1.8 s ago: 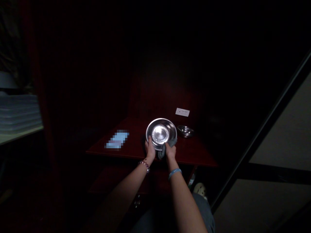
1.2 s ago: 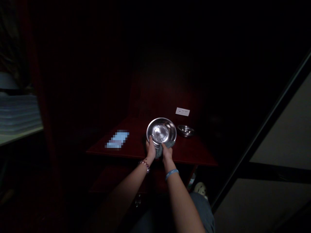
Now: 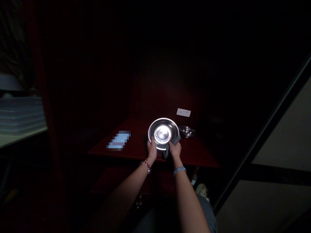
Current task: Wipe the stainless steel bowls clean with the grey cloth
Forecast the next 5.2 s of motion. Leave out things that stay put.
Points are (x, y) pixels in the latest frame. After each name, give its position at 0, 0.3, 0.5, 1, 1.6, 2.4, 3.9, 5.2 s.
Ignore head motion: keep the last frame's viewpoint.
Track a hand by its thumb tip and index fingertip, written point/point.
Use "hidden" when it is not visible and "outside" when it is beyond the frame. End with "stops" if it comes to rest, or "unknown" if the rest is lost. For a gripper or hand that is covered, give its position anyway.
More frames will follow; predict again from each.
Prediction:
large stainless steel bowl: (164, 133) (165, 134) (165, 135) (164, 135) (163, 134) (163, 134) (169, 138) (168, 135)
grey cloth: (172, 145) (174, 143) (175, 143) (175, 143) (167, 148) (164, 149) (178, 145) (174, 147)
left hand: (153, 137)/(154, 135) (153, 137)/(155, 136) (154, 137)/(155, 136) (152, 137)/(154, 137) (151, 137)/(153, 137) (152, 137)/(154, 136) (159, 139)/(158, 134) (166, 145)/(164, 144)

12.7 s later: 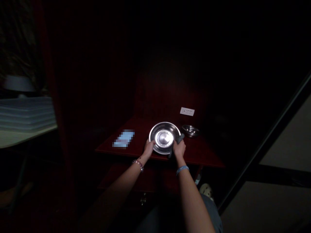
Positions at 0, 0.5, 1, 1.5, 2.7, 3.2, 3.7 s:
grey cloth: (177, 142) (177, 142) (176, 144) (176, 143) (176, 141) (171, 145) (167, 149)

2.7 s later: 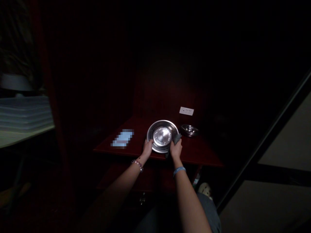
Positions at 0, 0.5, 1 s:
grey cloth: (175, 141) (171, 145) (167, 148)

